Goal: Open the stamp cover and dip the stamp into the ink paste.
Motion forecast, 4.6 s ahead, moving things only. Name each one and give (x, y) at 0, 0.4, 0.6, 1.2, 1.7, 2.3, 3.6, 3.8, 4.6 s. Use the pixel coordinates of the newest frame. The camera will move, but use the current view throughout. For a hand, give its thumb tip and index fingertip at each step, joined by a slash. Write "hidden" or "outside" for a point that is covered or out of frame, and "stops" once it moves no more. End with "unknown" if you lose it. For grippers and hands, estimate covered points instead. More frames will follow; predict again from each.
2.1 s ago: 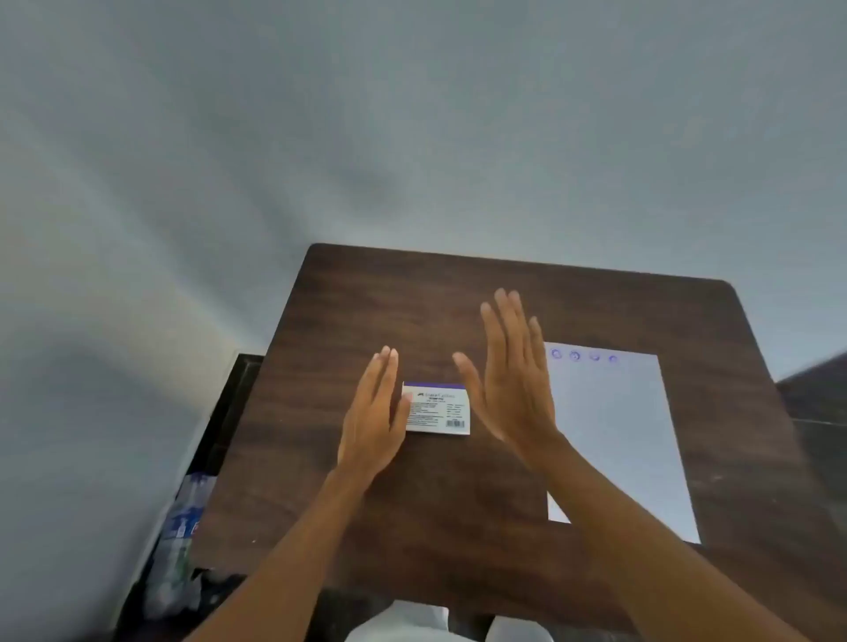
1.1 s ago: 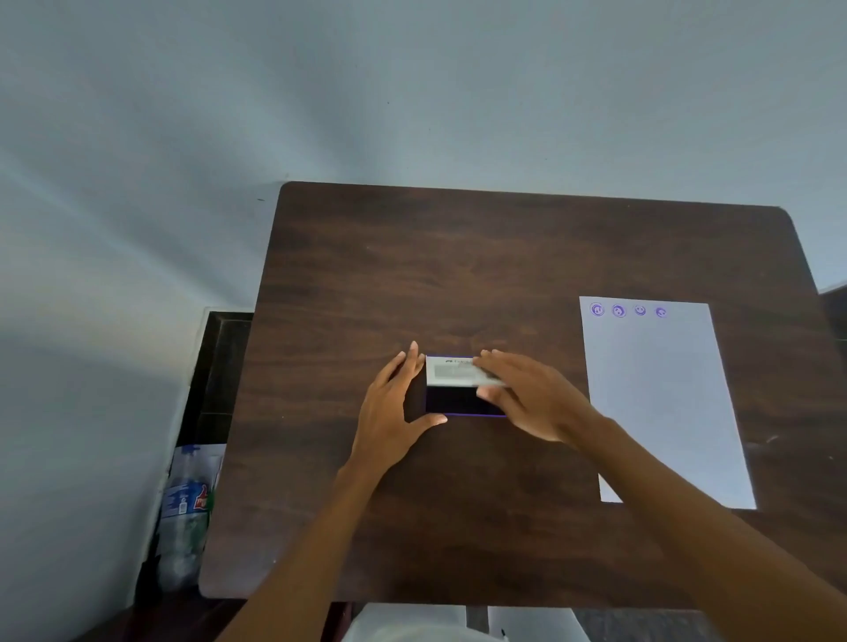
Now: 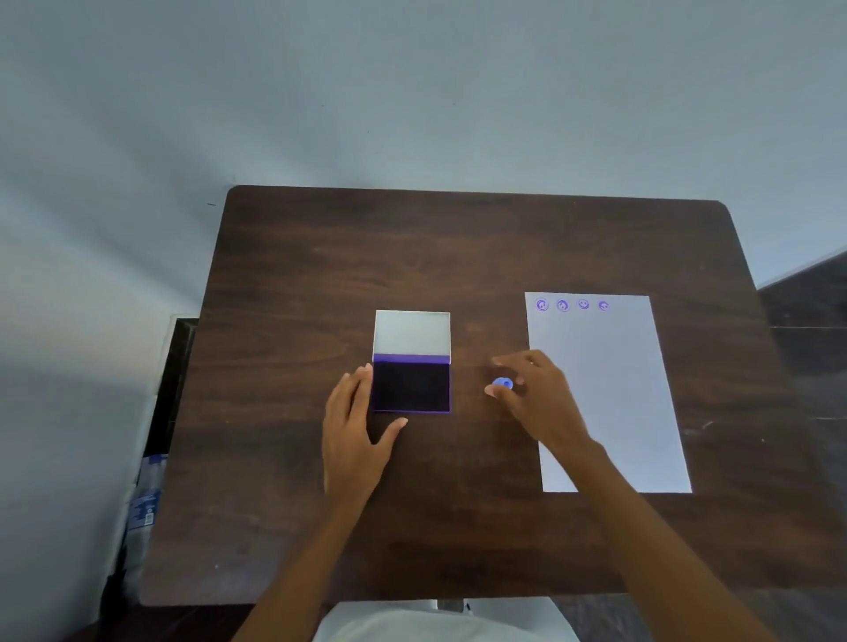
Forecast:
small blue stamp: (503, 384) (509, 386) (511, 391) (524, 386) (524, 381) (422, 382) (411, 379) (434, 372) (424, 393)
left hand: (400, 418)/(365, 367) (502, 403)/(483, 375) (511, 405)/(493, 385) (505, 395)/(490, 383) (510, 403)/(480, 375) (426, 418)/(363, 363) (419, 405)/(368, 364) stops
right hand: (489, 383)/(498, 363) (502, 381)/(505, 378) (505, 389)/(507, 384) (522, 380)/(521, 378) (524, 374)/(524, 370) (423, 385)/(420, 370) (416, 384)/(415, 368) (434, 372)/(433, 358) (438, 410)/(422, 386)

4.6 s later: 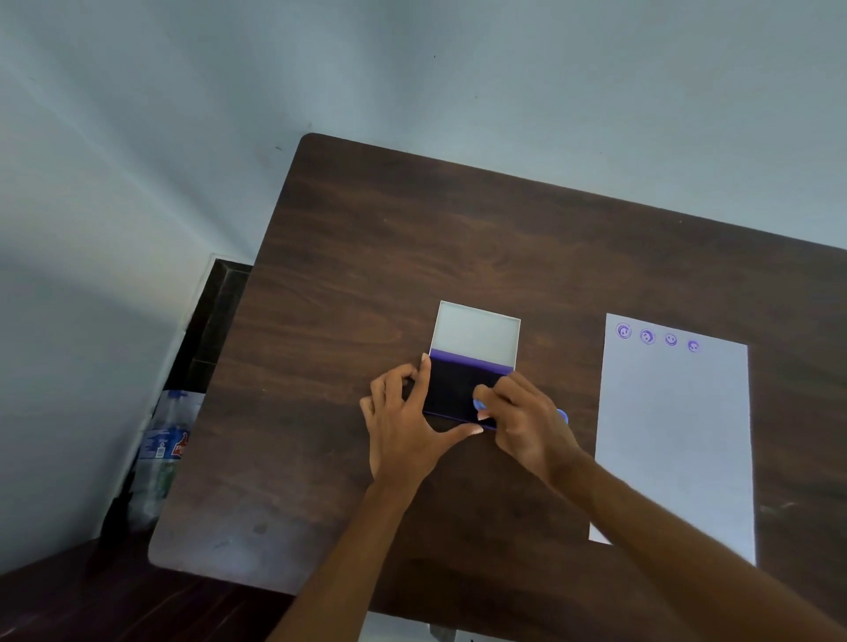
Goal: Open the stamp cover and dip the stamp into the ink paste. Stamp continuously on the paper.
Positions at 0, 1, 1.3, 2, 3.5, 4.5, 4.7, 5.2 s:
small blue stamp: (479, 404) (448, 389) (439, 390) (464, 388) (724, 352) (718, 351) (718, 351) outside
left hand: (477, 418)/(421, 357) (474, 417)/(423, 361) (464, 416)/(423, 364) (470, 415)/(422, 358) (631, 506)/(623, 476) (632, 506)/(624, 478) (627, 511)/(624, 480) (632, 503)/(628, 474)
right hand: (487, 424)/(477, 395) (462, 400)/(449, 381) (451, 412)/(443, 385) (462, 397)/(464, 383) (739, 365)/(727, 350) (745, 367)/(726, 349) (744, 367)/(727, 348) outside

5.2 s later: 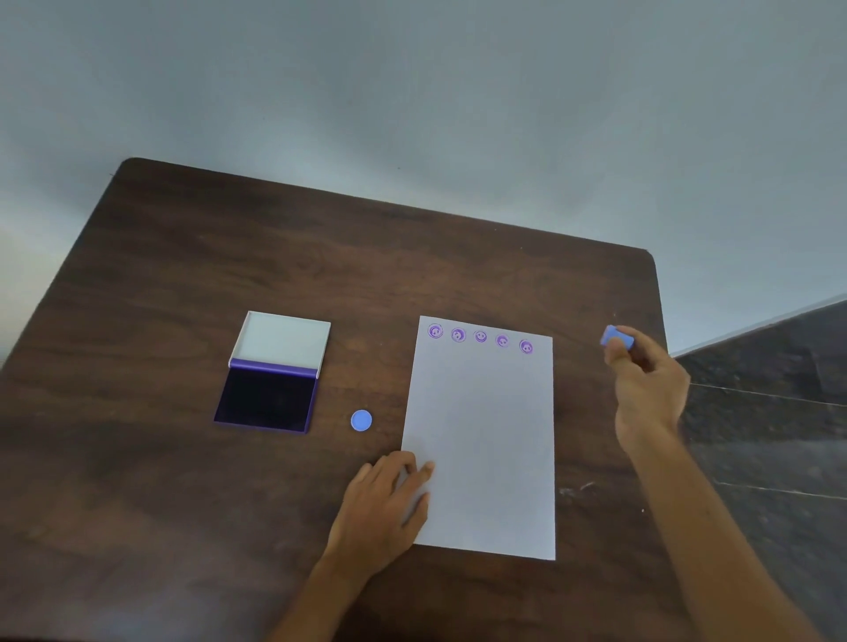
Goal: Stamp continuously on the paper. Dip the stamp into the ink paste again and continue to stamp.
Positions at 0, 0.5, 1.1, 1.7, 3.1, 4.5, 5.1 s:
small blue stamp: (617, 339) (475, 395) (290, 404) (271, 399) (539, 339) (528, 344) (671, 357)
left hand: (429, 498)/(433, 469) (262, 450)/(237, 405) (265, 433)/(215, 382) (265, 437)/(220, 389) (460, 497)/(458, 463) (461, 499)/(460, 462) (463, 496)/(467, 447)
right hand: (613, 337)/(617, 326) (469, 398)/(472, 388) (279, 402)/(290, 392) (262, 414)/(265, 388) (544, 343)/(541, 334) (546, 360)/(532, 347) (658, 357)/(659, 354)

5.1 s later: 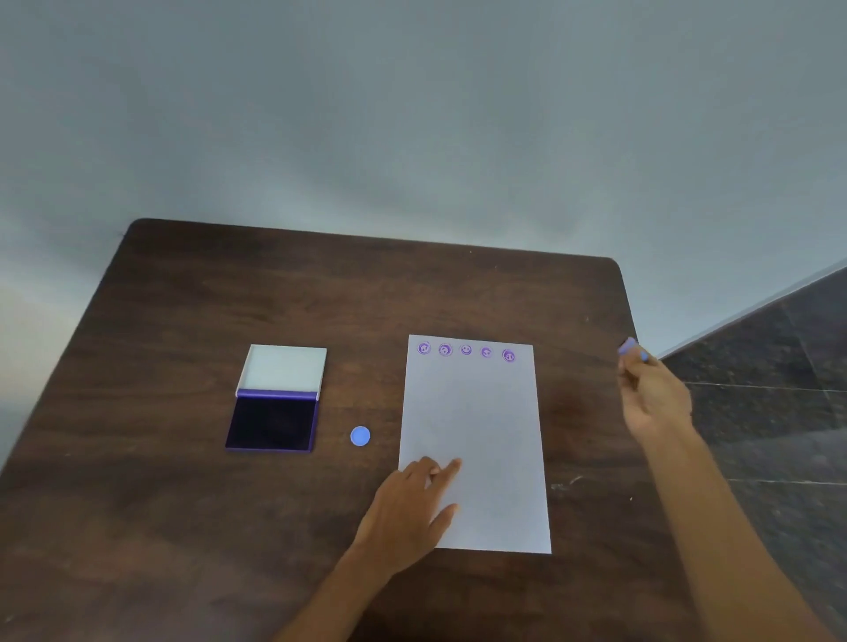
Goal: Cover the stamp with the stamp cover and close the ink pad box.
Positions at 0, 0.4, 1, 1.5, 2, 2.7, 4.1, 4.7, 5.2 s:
purple ink pad box with white lid: (278, 398) (278, 398) (278, 398) (278, 398) (278, 398) (278, 398) (271, 399) (271, 424) (271, 424)
small blue stamp: (631, 349) (481, 426) (359, 432) stops
left hand: (458, 496)/(459, 451) (351, 491)/(349, 458) (349, 465)/(339, 429) (357, 461)/(349, 421) (364, 466)/(349, 415) (323, 418)/(300, 358) (220, 363)/(238, 367) (263, 445)/(256, 394) (265, 445)/(256, 396)
right hand: (622, 351)/(622, 348) (475, 426)/(477, 419) (356, 434)/(365, 424) (350, 443)/(357, 432) (346, 436)/(357, 421) (363, 432)/(406, 379) (301, 367)/(316, 357) (268, 462)/(292, 403) (266, 459)/(294, 404)

